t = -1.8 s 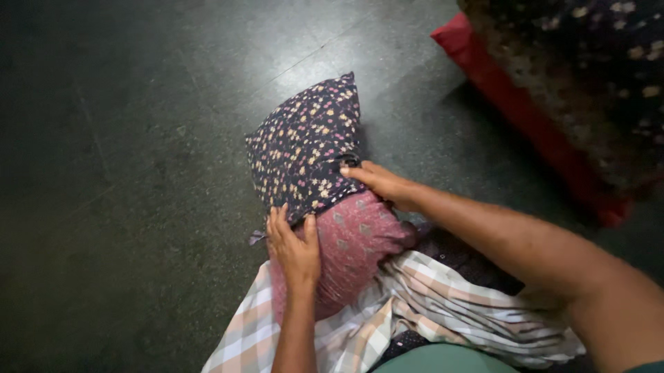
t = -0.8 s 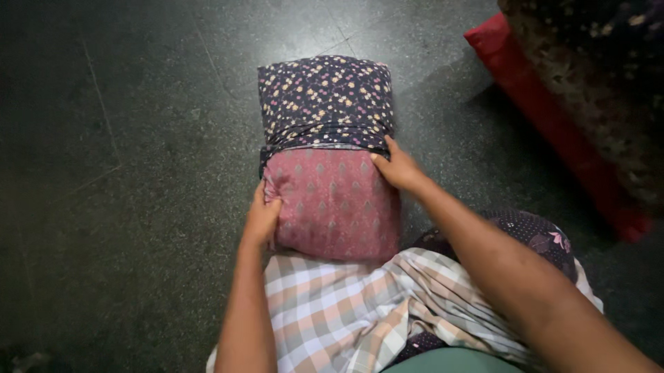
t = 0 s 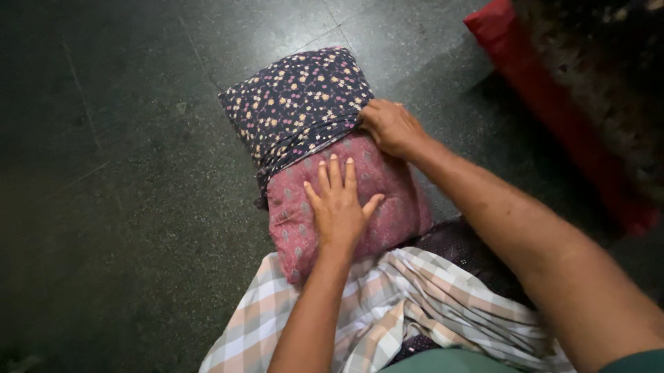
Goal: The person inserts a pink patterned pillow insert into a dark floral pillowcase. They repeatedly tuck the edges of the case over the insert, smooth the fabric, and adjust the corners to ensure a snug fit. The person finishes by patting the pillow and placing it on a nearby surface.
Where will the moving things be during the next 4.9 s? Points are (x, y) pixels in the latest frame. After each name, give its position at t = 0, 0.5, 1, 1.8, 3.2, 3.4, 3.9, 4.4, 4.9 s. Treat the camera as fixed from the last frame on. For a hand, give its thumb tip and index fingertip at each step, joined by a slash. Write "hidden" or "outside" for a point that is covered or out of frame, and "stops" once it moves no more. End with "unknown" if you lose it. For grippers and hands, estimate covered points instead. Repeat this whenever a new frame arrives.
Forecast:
dark floral pillowcase: (297, 109) (308, 113) (308, 107) (321, 117) (309, 128) (308, 128) (299, 132) (296, 138) (289, 142)
pink patterned pillow insert: (348, 203) (350, 209) (349, 205) (340, 222) (328, 235) (329, 234) (335, 233) (349, 223) (337, 245)
left hand: (382, 195)/(348, 157) (378, 193)/(346, 162) (369, 193)/(347, 170) (341, 194)/(331, 188) (249, 183)/(251, 182) (244, 190)/(246, 191) (257, 226)/(254, 228) (269, 232)/(266, 222) (280, 231)/(282, 222)
right hand: (363, 126)/(363, 121) (378, 150)/(380, 141) (386, 132)/(386, 126) (392, 186)/(398, 180) (313, 247)/(294, 221) (300, 263)/(281, 227) (301, 248)/(282, 219) (313, 235)/(301, 224) (318, 193)/(303, 179)

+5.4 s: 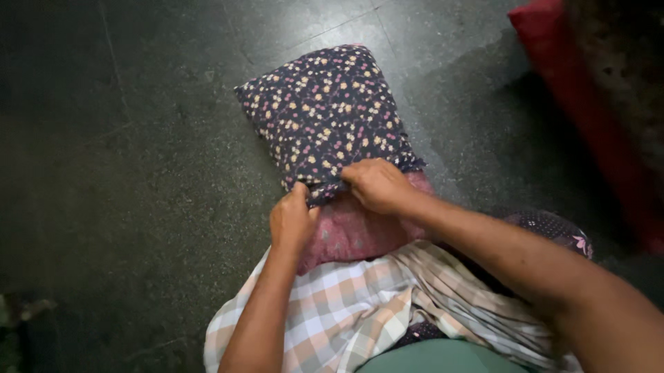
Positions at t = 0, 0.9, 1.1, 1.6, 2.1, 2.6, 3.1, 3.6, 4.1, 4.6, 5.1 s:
dark floral pillowcase: (327, 118) (323, 119) (320, 123) (334, 123) (335, 117) (334, 131) (325, 91) (304, 60) (313, 66) (310, 65) (313, 60)
pink patterned pillow insert: (355, 225) (364, 229) (362, 237) (374, 227) (375, 225) (370, 228) (363, 190) (352, 155) (355, 160) (354, 164) (347, 167)
left hand: (315, 204)/(305, 196) (321, 202)/(321, 197) (324, 217)/(323, 213) (357, 205)/(349, 202) (338, 147)/(334, 145) (322, 155)/(282, 145) (308, 137)/(266, 125) (345, 129)/(335, 110) (338, 126)/(335, 122) (343, 136)/(336, 118) (286, 140)/(286, 118)
right hand: (352, 184)/(350, 183) (392, 185)/(388, 174) (389, 207)/(391, 197) (399, 193)/(398, 184) (361, 147)/(362, 139) (382, 109)/(395, 93) (394, 90)/(388, 100) (386, 100)/(386, 85) (370, 121)/(371, 109) (376, 94)/(377, 93) (362, 125)/(364, 118)

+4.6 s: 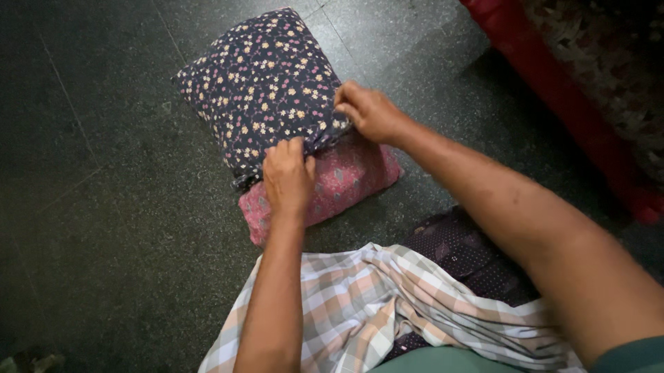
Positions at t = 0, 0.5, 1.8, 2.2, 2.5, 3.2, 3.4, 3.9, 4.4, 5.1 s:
dark floral pillowcase: (262, 91) (266, 85) (287, 119) (283, 119) (288, 120) (274, 114) (247, 161) (264, 120) (282, 108) (299, 99)
pink patterned pillow insert: (326, 184) (320, 188) (338, 216) (337, 218) (342, 212) (366, 198) (339, 242) (335, 207) (346, 216) (352, 209)
left hand: (311, 157)/(299, 140) (253, 169)/(249, 147) (261, 217)/(251, 206) (259, 224)/(238, 200) (268, 219)/(252, 199) (278, 199)/(287, 191) (219, 218)/(238, 200) (252, 180)/(238, 177) (317, 179)/(300, 161) (296, 179)/(291, 167)
right hand: (337, 110)/(339, 107) (329, 142)/(329, 135) (387, 170)/(380, 160) (378, 134)/(387, 142) (346, 137)/(349, 129) (294, 220)/(282, 210) (313, 169)/(302, 165) (355, 132)/(356, 137) (321, 105)/(329, 67) (342, 142)/(338, 122)

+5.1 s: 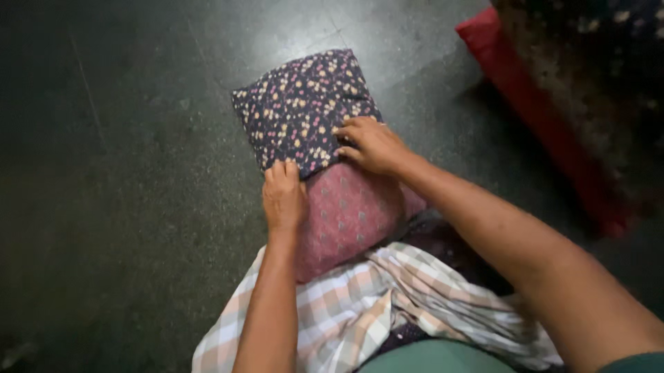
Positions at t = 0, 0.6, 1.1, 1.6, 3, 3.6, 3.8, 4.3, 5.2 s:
dark floral pillowcase: (305, 113) (306, 115) (316, 123) (311, 122) (304, 112) (303, 116) (302, 114) (301, 106) (312, 110)
pink patterned pillow insert: (349, 214) (349, 215) (362, 208) (357, 207) (333, 212) (365, 171) (367, 168) (363, 168) (372, 181)
left hand: (297, 185)/(294, 174) (303, 192)/(299, 185) (363, 225)/(326, 183) (360, 222)/(332, 178) (255, 190)/(251, 186) (288, 233)/(280, 238) (295, 233)/(283, 234) (287, 214)/(281, 196) (327, 201)/(323, 193)
right hand: (341, 153)/(338, 135) (326, 158)/(326, 154) (392, 155)/(391, 154) (403, 176)/(405, 175) (338, 205)/(326, 184) (312, 202)/(312, 199) (300, 195)/(293, 185) (324, 175)/(326, 170) (387, 119)/(385, 118)

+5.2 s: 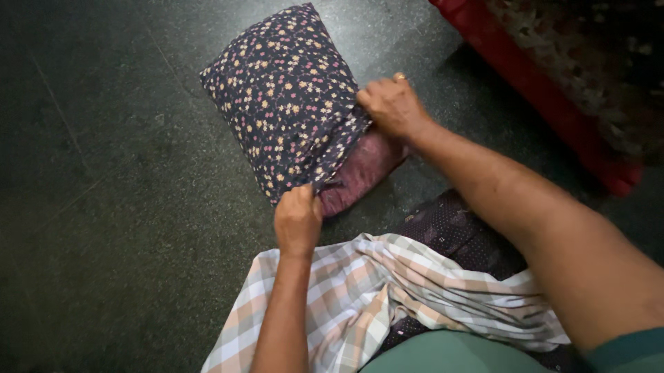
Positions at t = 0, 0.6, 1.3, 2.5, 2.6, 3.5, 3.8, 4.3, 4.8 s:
dark floral pillowcase: (287, 103) (287, 99) (289, 105) (303, 99) (301, 103) (310, 128) (305, 129) (301, 130) (293, 129)
pink patterned pillow insert: (361, 170) (359, 163) (324, 201) (356, 187) (352, 188) hidden hidden hidden hidden
left hand: (317, 196)/(311, 189) (353, 182)/(346, 139) (384, 166)/(365, 124) (332, 188)/(327, 165) (322, 188)/(321, 171) (328, 233)/(326, 225) (328, 234)/(326, 232) (331, 219)/(322, 218) (313, 170)/(297, 151)
right hand: (370, 101)/(368, 100) (392, 135)/(392, 129) (389, 132)/(388, 129) (385, 167)/(377, 147) (380, 165)/(375, 150) (373, 220)/(373, 195) (352, 209)/(355, 206) (343, 178)/(330, 142) (317, 174)/(302, 147)

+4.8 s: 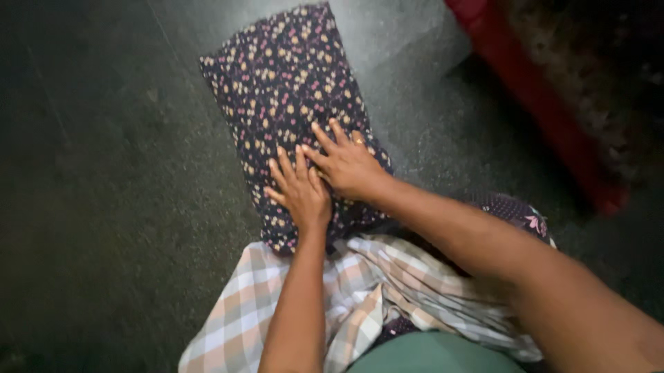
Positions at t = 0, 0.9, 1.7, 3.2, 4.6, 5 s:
dark floral pillowcase: (297, 124) (312, 144) (319, 127) (289, 117) (312, 148) (316, 146)
pink patterned pillow insert: hidden hidden (402, 195) (348, 206) hidden hidden
left hand: (313, 168)/(298, 147) (295, 196)/(269, 186) (266, 184)/(271, 173) (317, 194)/(310, 199) (313, 252)/(304, 251) (300, 187)/(271, 177)
right hand: (317, 172)/(305, 144) (359, 154)/(365, 149) (299, 199)/(297, 189) (360, 175)/(360, 171) (360, 216)/(368, 208) (364, 133)/(370, 127)

